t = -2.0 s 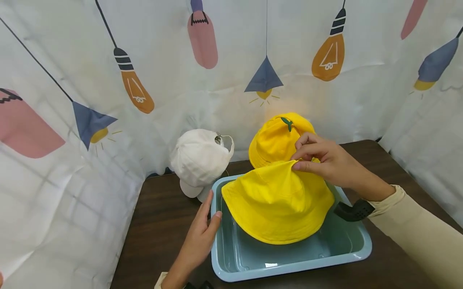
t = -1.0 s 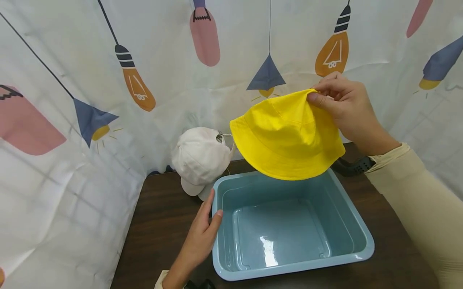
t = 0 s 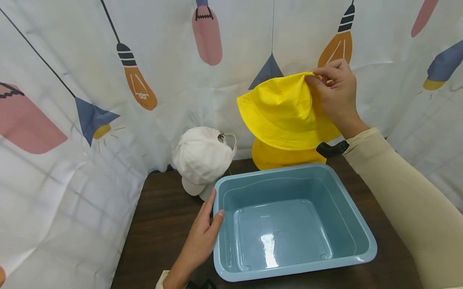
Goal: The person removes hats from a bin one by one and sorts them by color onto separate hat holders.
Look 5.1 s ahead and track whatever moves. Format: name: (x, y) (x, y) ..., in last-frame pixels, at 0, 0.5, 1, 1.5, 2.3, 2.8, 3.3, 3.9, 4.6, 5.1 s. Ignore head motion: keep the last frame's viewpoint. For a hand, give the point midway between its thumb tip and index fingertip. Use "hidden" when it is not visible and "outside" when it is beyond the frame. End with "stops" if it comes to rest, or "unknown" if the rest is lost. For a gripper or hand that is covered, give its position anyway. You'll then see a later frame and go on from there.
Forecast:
plain yellow bucket hat: (288, 112) (286, 124) (301, 95) (295, 115) (291, 128) (291, 129) (293, 128) (293, 128) (293, 128) (294, 122)
left hand: (212, 200) (212, 200) (211, 200) (211, 200) (211, 200) (212, 200) (234, 162) (273, 127) (267, 130) (262, 118)
right hand: (305, 72) (295, 88) (320, 56) (306, 79) (295, 99) (294, 101) (317, 97) (322, 106) (312, 117) (321, 112)

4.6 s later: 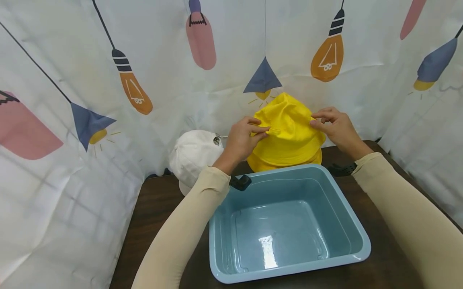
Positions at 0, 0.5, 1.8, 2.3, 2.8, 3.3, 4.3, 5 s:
left hand: (262, 132) (256, 121) (256, 136) (262, 136) (253, 145) (254, 127) (248, 124) (262, 131)
right hand: (305, 119) (314, 114) (315, 130) (316, 134) (309, 134) (313, 118) (316, 111) (315, 116)

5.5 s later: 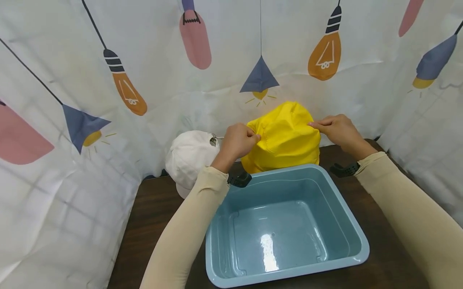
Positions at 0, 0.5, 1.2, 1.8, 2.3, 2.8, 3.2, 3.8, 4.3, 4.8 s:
left hand: (248, 143) (245, 144) (247, 126) (252, 123) (255, 123) (256, 124) (253, 124) (254, 123) (249, 114) (245, 131)
right hand: (306, 124) (307, 129) (307, 127) (310, 138) (309, 138) (310, 130) (312, 124) (307, 118) (311, 102) (303, 126)

